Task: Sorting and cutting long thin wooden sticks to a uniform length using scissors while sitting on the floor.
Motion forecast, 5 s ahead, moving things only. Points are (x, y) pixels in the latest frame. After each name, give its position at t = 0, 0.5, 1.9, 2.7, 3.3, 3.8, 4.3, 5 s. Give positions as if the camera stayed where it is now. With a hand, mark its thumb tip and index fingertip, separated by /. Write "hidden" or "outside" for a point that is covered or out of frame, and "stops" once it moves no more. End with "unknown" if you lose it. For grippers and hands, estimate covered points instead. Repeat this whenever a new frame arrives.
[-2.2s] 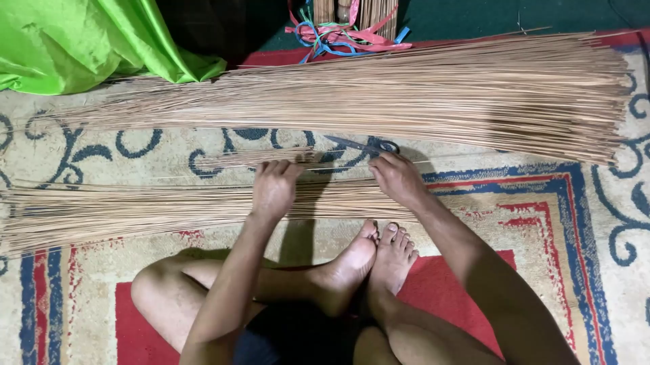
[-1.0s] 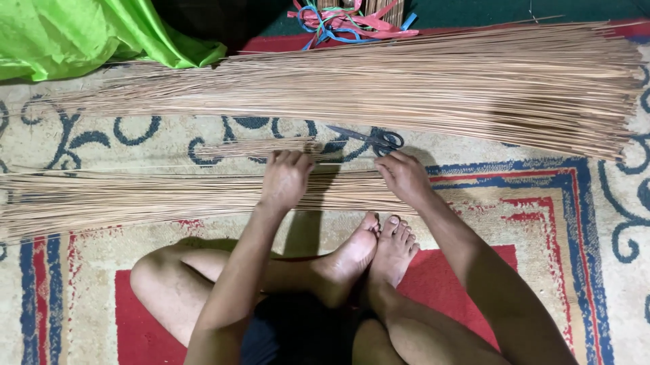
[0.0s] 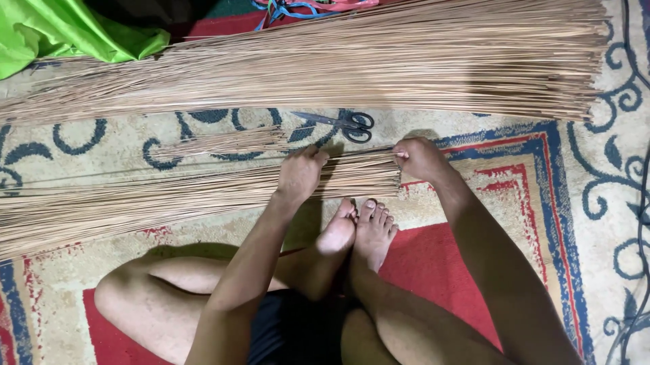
long thin wooden stick: (193, 174) (187, 177) (179, 172) (176, 168) (166, 131) (182, 140) (242, 160) (307, 167)
left hand: (322, 161)/(322, 160) (317, 159)/(318, 158) (310, 150)/(312, 150) (306, 153)/(305, 159) (340, 166)/(340, 170) (335, 163)/(335, 168) (323, 158)/(324, 164) (297, 176)/(305, 176)
right hand: (398, 161)/(396, 157) (397, 158)/(397, 150) (398, 132)/(401, 126) (394, 135)/(403, 126) (358, 173)/(352, 171) (369, 171)/(361, 170) (352, 168)/(348, 167) (363, 174)/(360, 168)

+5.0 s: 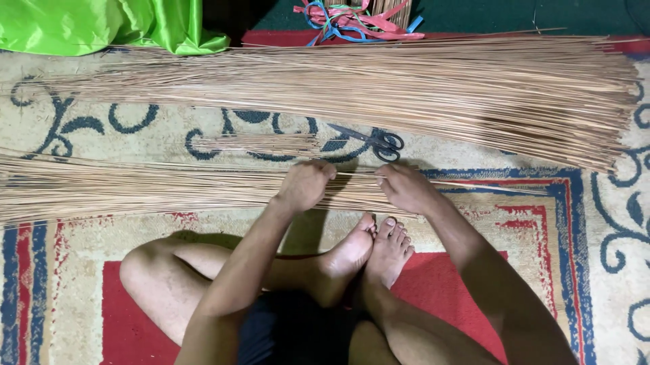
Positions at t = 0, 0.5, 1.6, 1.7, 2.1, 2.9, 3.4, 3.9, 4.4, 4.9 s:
black-handled scissors: (372, 140) (372, 140) (372, 140) (372, 140) (372, 140) (371, 144) (370, 148) (353, 152) (342, 156) (342, 157)
long thin wooden stick: (330, 171) (373, 173) (418, 192) (422, 193) (426, 196) (438, 203) (427, 204) (431, 207) (436, 219) (433, 221)
left hand: (320, 178)/(327, 179) (301, 173)/(305, 172) (309, 184)/(313, 181) (313, 182)/(314, 179) (291, 167)/(292, 153) (298, 165)/(300, 152) (303, 167)/(303, 155) (312, 170)/(319, 159) (324, 175)/(334, 168) (326, 175)/(336, 168)
right hand: (384, 185)/(381, 179) (407, 187)/(400, 185) (336, 187)/(335, 191) (330, 183)/(330, 188) (333, 178)/(332, 186) (378, 154)/(381, 154) (387, 171)/(392, 159) (368, 162)/(378, 160) (355, 168)/(372, 161) (355, 169)/(373, 162)

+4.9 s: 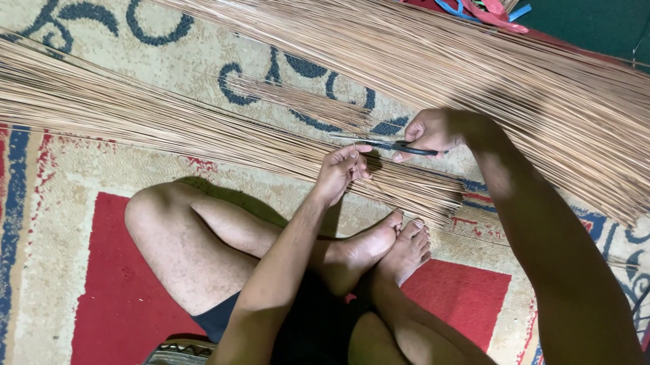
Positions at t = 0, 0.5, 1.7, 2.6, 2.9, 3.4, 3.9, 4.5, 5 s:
black-handled scissors: (392, 145) (387, 141) (435, 136) stops
long thin wooden stick: (459, 233) (457, 233) (473, 210) (462, 196) (410, 166) (367, 159) (323, 155) (265, 148) (254, 145)
left hand: (356, 153)/(368, 148) (349, 151)/(362, 146) (328, 137)/(336, 129) (340, 156)/(352, 148) (312, 145)/(313, 141) (318, 150)/(325, 148) (361, 173)/(366, 169) (330, 171)/(332, 170) (332, 158)/(331, 161)
right hand: (402, 162)/(419, 157) (397, 156)/(413, 150) (394, 168)/(391, 172) (404, 182)/(400, 182) (419, 176)/(415, 175) (415, 180)/(412, 178) (387, 183)/(382, 181) (395, 188)/(388, 186) (451, 176)/(444, 173)

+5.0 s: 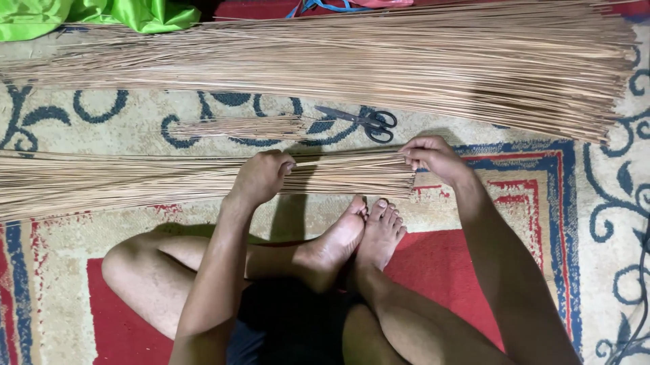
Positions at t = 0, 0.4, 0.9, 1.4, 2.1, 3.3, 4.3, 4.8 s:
long thin wooden stick: hidden hidden hidden hidden hidden hidden (292, 61) (234, 103)
left hand: (287, 167)/(289, 170) (302, 161)/(303, 164) (311, 169)/(309, 169) (311, 173)/(309, 163) (313, 173)/(309, 154) (290, 126)/(288, 116) (274, 71)/(270, 66) (296, 109)/(291, 104)
right hand: (407, 151)/(402, 151) (414, 159)/(409, 154) (415, 169)/(410, 161) (419, 164)/(416, 155) (415, 157)/(416, 151) (357, 112)/(358, 101) (321, 72)/(323, 68) (326, 104)/(324, 102)

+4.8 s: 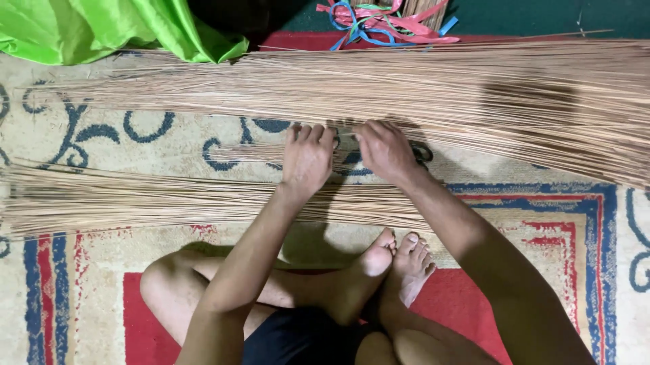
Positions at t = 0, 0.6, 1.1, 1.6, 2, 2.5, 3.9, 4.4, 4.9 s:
long thin wooden stick: (274, 135) (334, 176) (330, 178) (282, 190) (242, 182) (241, 200) (239, 210) stops
left hand: (333, 143)/(329, 138) (318, 183)/(318, 181) (333, 183)/(331, 185) (369, 199)/(368, 196) (312, 184)/(308, 182) (364, 189)/(369, 190) (372, 186)/(376, 184) (378, 188)/(380, 187) (365, 191)/(365, 194)
right hand: (361, 137)/(359, 135) (419, 177)/(418, 173) (422, 182)/(420, 179) (388, 195)/(387, 191) (432, 184)/(430, 181) (451, 192)/(443, 183) (452, 181)/(456, 172) (453, 179)/(463, 167) (459, 178)/(466, 170)

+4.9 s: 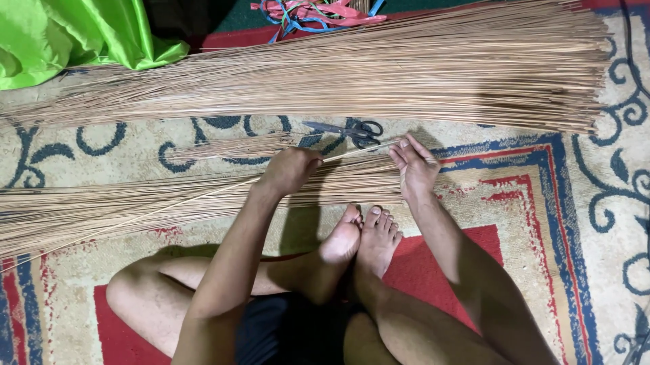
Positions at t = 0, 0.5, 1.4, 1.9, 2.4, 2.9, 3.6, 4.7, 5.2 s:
long thin wooden stick: (198, 199) (209, 196) (237, 178) (267, 176) (292, 180) (336, 167) (366, 165) (434, 168) (440, 175)
left hand: (318, 166)/(318, 169) (323, 171)/(321, 176) (301, 175)/(306, 172) (312, 176)/(317, 176) (322, 183)/(326, 183) (298, 178)/(306, 178) (301, 181)/(305, 179) (322, 166)/(321, 145) (302, 159)/(302, 140)
right hand: (405, 142)/(411, 134) (415, 135)/(429, 122) (380, 169)/(375, 169) (369, 174)/(364, 174) (355, 185)/(347, 181) (375, 172)/(373, 173) (379, 171)/(374, 173) (340, 163)/(335, 166) (345, 163)/(343, 173)

